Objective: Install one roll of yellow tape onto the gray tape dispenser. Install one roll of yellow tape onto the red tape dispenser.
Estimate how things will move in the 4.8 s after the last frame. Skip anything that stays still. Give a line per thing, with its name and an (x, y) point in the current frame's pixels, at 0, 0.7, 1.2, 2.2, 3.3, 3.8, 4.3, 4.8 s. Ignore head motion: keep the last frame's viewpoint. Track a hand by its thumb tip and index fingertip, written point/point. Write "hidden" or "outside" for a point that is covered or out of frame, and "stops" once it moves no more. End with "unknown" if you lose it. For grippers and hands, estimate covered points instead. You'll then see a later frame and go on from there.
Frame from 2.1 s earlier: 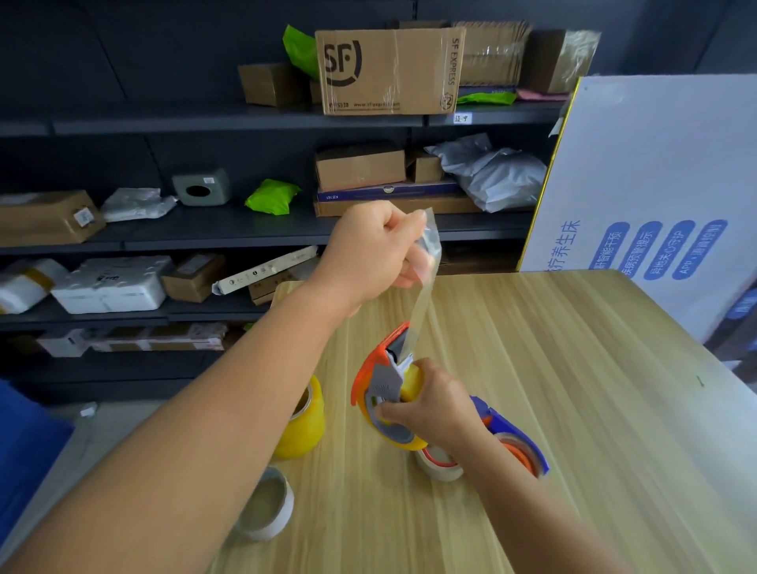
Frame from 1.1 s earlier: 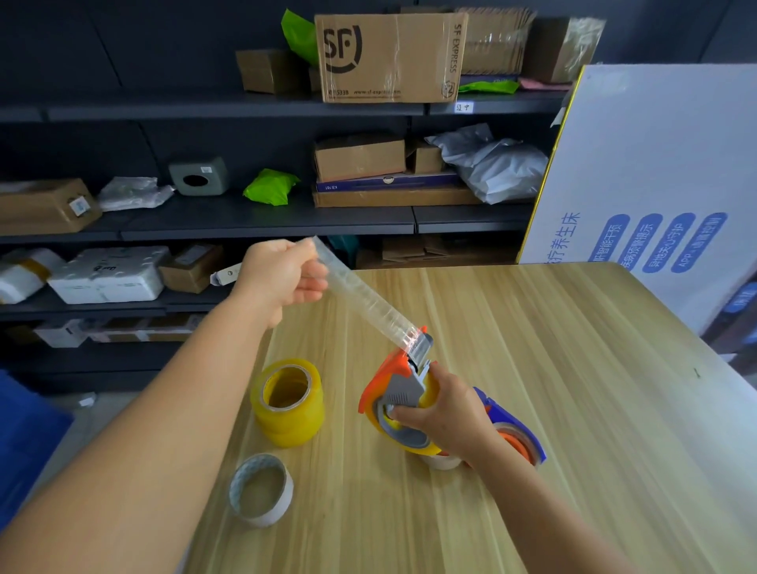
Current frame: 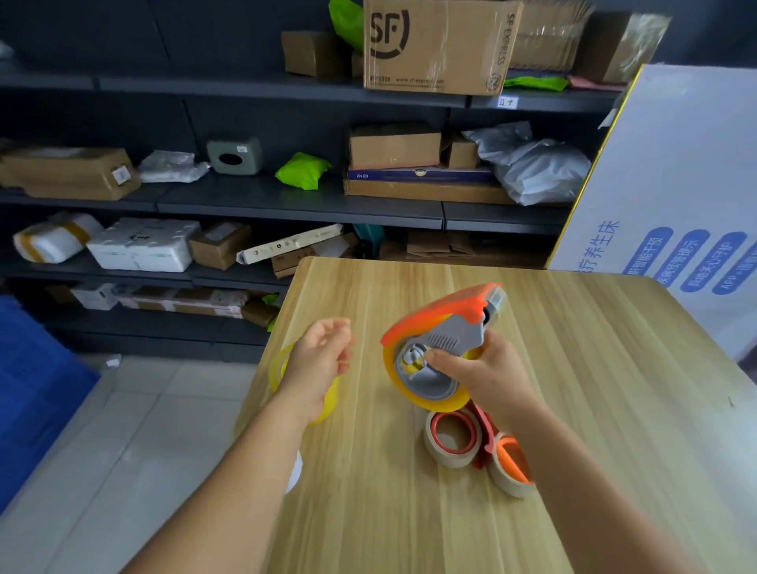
gray and orange tape dispenser with yellow tape: (438, 350) (426, 364) (412, 396) outside outside outside outside outside
left hand: (346, 329)/(351, 325) (399, 388)/(390, 330) (433, 487)/(375, 370) outside outside outside outside outside/(283, 527)
right hand: (425, 353)/(432, 336) (414, 358)/(423, 344) (401, 375)/(414, 383) outside outside outside outside (317, 566)/(354, 506)

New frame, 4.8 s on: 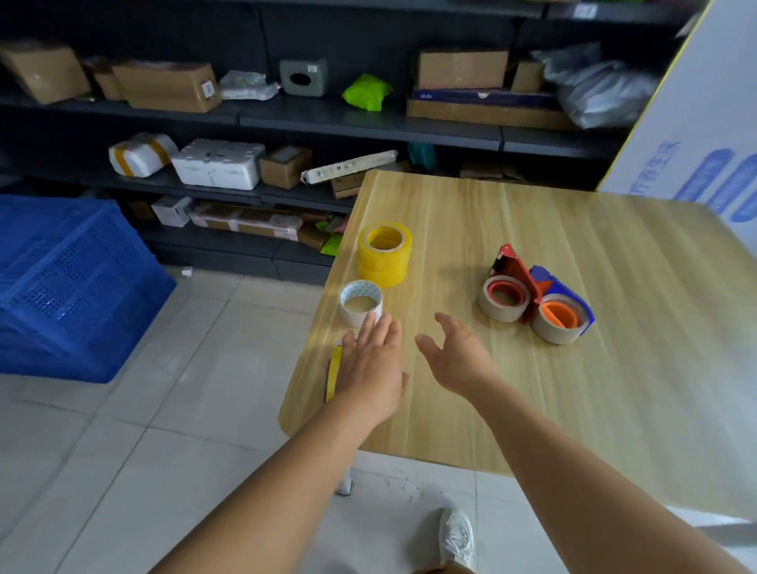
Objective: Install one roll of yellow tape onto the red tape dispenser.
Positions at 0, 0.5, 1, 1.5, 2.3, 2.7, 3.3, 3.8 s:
red tape dispenser: (511, 282) (511, 282) (511, 268) (493, 272) (493, 274) (494, 268) (502, 263) (502, 263)
nearly empty tape roll with red core: (504, 298) (504, 298) (501, 293) (489, 300) (485, 298) (480, 272) (426, 292) (429, 288)
left hand: (403, 361)/(392, 308) (492, 323)/(490, 284) (483, 315)/(487, 291) (489, 324)/(469, 273) (463, 291)/(461, 288) (451, 264)/(448, 262) (426, 319)/(391, 289) (395, 257)/(387, 238)
right hand: (417, 332)/(438, 310) (511, 304)/(519, 290) (526, 306)/(507, 281) (494, 311)/(488, 266) (491, 320)/(476, 272) (475, 299)/(470, 252) (419, 326)/(412, 279) (415, 272)/(405, 240)

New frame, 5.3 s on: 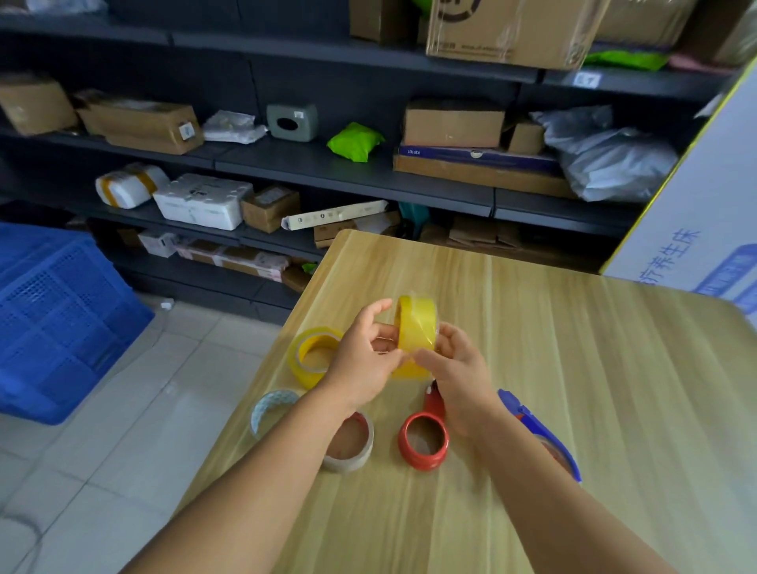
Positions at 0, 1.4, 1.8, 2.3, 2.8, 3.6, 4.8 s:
red tape dispenser: (427, 428) (427, 428) (427, 428) (427, 428) (445, 402) (460, 407) (446, 444)
yellow tape roll: (414, 334) (436, 432) (432, 460) (427, 432) (426, 436) (443, 436) (469, 475)
left hand: (407, 353)/(391, 300) (424, 401)/(411, 339) (423, 428)/(394, 358) (414, 400)/(399, 386) (413, 408)/(402, 402) (422, 415)/(426, 407) (421, 371)/(419, 381)
right hand: (408, 355)/(421, 326) (431, 408)/(440, 388) (440, 444)/(447, 409) (418, 470)/(450, 388) (422, 464)/(436, 400) (447, 455)/(445, 423) (442, 460)/(462, 459)

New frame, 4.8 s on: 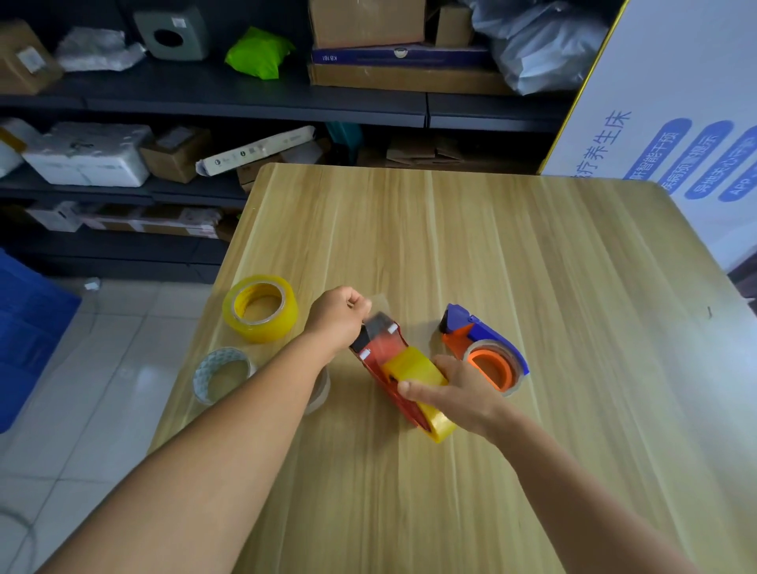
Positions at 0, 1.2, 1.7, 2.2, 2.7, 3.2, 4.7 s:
red tape dispenser: (390, 367) (416, 314) (416, 296) (410, 307) (428, 305) (421, 315) (427, 314)
yellow tape roll: (421, 391) (430, 338) (435, 320) (434, 329) (432, 326) (433, 338) (439, 339)
left hand: (366, 301)/(365, 311) (410, 219)/(409, 238) (369, 91)/(374, 121) (339, 127)/(376, 206) (421, 146)/(443, 224) (476, 84)/(478, 128) (295, 204)/(304, 211)
right hand: (393, 383)/(415, 377) (411, 335)/(443, 330) (416, 323)/(452, 319) (422, 343)/(448, 324) (412, 321)/(435, 319) (425, 341)/(446, 325) (444, 356)/(449, 327)

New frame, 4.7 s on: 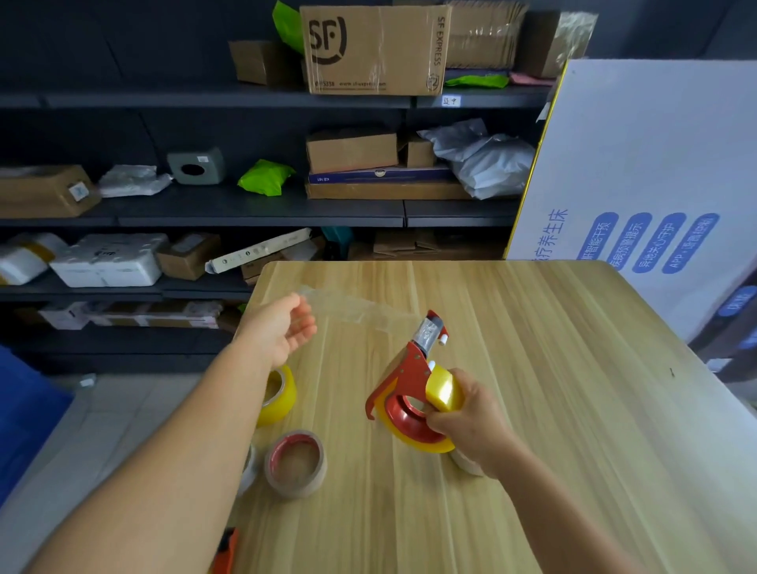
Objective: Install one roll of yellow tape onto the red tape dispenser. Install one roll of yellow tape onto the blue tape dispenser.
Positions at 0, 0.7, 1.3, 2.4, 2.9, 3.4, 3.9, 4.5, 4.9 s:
red tape dispenser: (408, 385) (415, 365) (399, 365) (407, 422) (344, 533) outside outside stops
yellow tape roll: (422, 408) (415, 392) (395, 398) (432, 474) (361, 564) outside outside outside outside
left hand: (297, 299)/(305, 304) (333, 373)/(330, 356) (307, 376)/(338, 379) (413, 522)/(381, 463) outside outside outside outside outside
right hand: (427, 423)/(430, 396) (426, 406)/(423, 380) (397, 403)/(401, 378) (447, 497)/(438, 464) (349, 548)/(341, 534) outside outside outside outside

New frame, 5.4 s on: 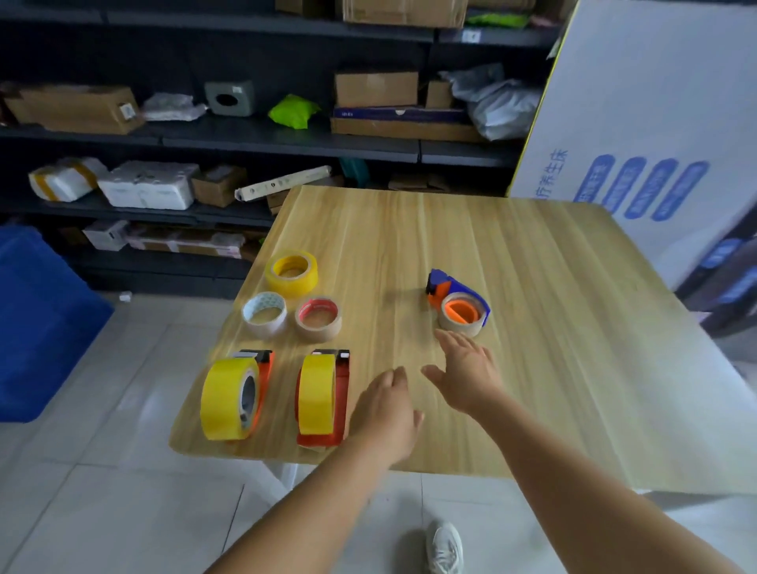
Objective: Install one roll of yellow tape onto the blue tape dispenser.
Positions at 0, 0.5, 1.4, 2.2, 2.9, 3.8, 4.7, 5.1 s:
blue and orange tape dispenser: (458, 301) (455, 291) (450, 291) (440, 283) stops
nearly empty beige tape roll: (461, 315) (468, 304) (458, 303) (414, 289) (382, 303) (372, 302) stops
yellow tape roll: (291, 272) (291, 272) (291, 272) (291, 272) (291, 272) (297, 273) (398, 239) (419, 238)
left hand: (421, 402)/(397, 356) (463, 342)/(461, 308) (464, 326)/(444, 282) (421, 315)/(389, 276) (385, 325)/(365, 279) (297, 285)/(305, 276) (409, 245)/(380, 232) (436, 258)/(408, 232)
right hand: (422, 361)/(437, 324) (474, 323)/(467, 293) (465, 322)/(454, 283) (457, 309)/(447, 277) (390, 320)/(379, 278) (319, 274)/(305, 273) (410, 263)/(405, 252) (425, 230)/(421, 237)

